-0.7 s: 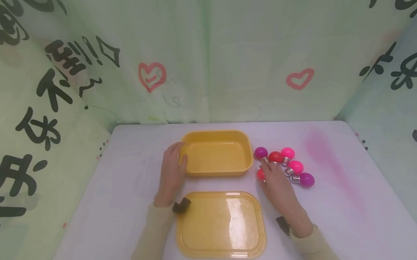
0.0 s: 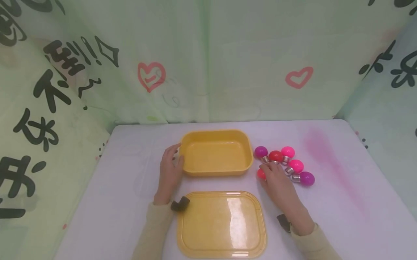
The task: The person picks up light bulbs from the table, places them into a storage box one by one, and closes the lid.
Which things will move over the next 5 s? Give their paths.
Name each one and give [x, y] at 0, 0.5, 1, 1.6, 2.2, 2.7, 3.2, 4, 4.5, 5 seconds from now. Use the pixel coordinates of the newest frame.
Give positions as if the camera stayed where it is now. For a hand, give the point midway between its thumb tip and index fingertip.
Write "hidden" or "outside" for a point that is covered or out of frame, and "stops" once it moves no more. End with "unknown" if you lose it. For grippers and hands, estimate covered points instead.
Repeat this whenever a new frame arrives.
coral pink light bulb: [262, 174] [262, 174] [261, 173] [261, 173] [260, 163] [254, 156] [244, 151] [231, 151] [222, 151] [215, 153]
right hand: [264, 173] [263, 173] [262, 173] [262, 173] [259, 162] [255, 155] [245, 150] [231, 151] [225, 151] [218, 153]

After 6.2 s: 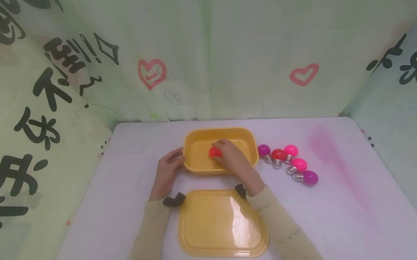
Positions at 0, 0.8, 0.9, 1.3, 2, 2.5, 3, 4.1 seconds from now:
coral pink light bulb: [215, 153] [201, 165] stops
right hand: [219, 152] [235, 149] [237, 149] [246, 148] [258, 150] [263, 150] stops

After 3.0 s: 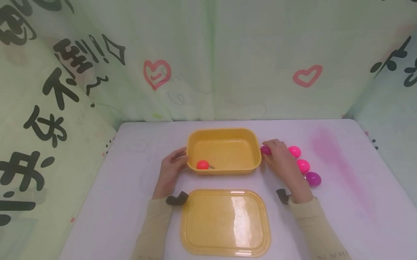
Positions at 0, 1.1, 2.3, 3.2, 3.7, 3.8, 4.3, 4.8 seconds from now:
purple light bulb: [266, 151] [266, 151] [266, 147] [257, 145] [247, 144] [245, 144] [237, 146] [230, 149]
right hand: [267, 151] [266, 152] [268, 147] [259, 145] [251, 145] [249, 145] [241, 146] [233, 149]

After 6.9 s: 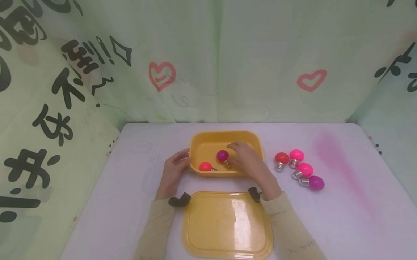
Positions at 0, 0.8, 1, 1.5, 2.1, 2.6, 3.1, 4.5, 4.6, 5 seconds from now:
red light bulb: [281, 160] [281, 160] [281, 160] [281, 160] [281, 160] [281, 160] [280, 158] [267, 148] [265, 148] [255, 148]
right hand: [233, 153] [252, 151] [258, 150] [267, 152] [277, 153] [279, 155] [278, 158] [267, 146] [265, 146] [256, 146]

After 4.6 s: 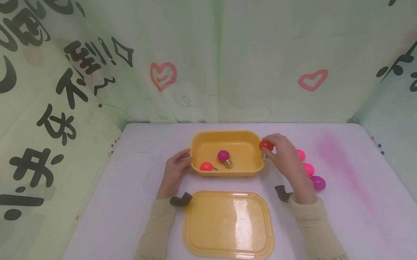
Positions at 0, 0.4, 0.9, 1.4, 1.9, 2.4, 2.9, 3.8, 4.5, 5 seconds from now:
red light bulb: [266, 147] [256, 147] [246, 149] [240, 152] [234, 154] [231, 156] stops
right hand: [266, 146] [257, 145] [248, 148] [241, 151] [236, 153] [234, 154] [235, 154] [255, 150] [270, 150] [281, 151]

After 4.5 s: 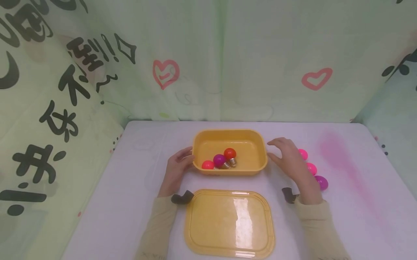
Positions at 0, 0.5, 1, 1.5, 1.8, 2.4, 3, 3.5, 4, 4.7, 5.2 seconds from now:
bright pink light bulb: [303, 154] [303, 154] [303, 154] [298, 155] [297, 155] [295, 152] [281, 148] [273, 147] [269, 143] [251, 149] [246, 150]
right hand: [272, 149] [284, 150] [291, 152] [295, 152] [296, 154] [293, 151] [280, 146] [272, 146] [268, 143] [251, 148] [246, 149]

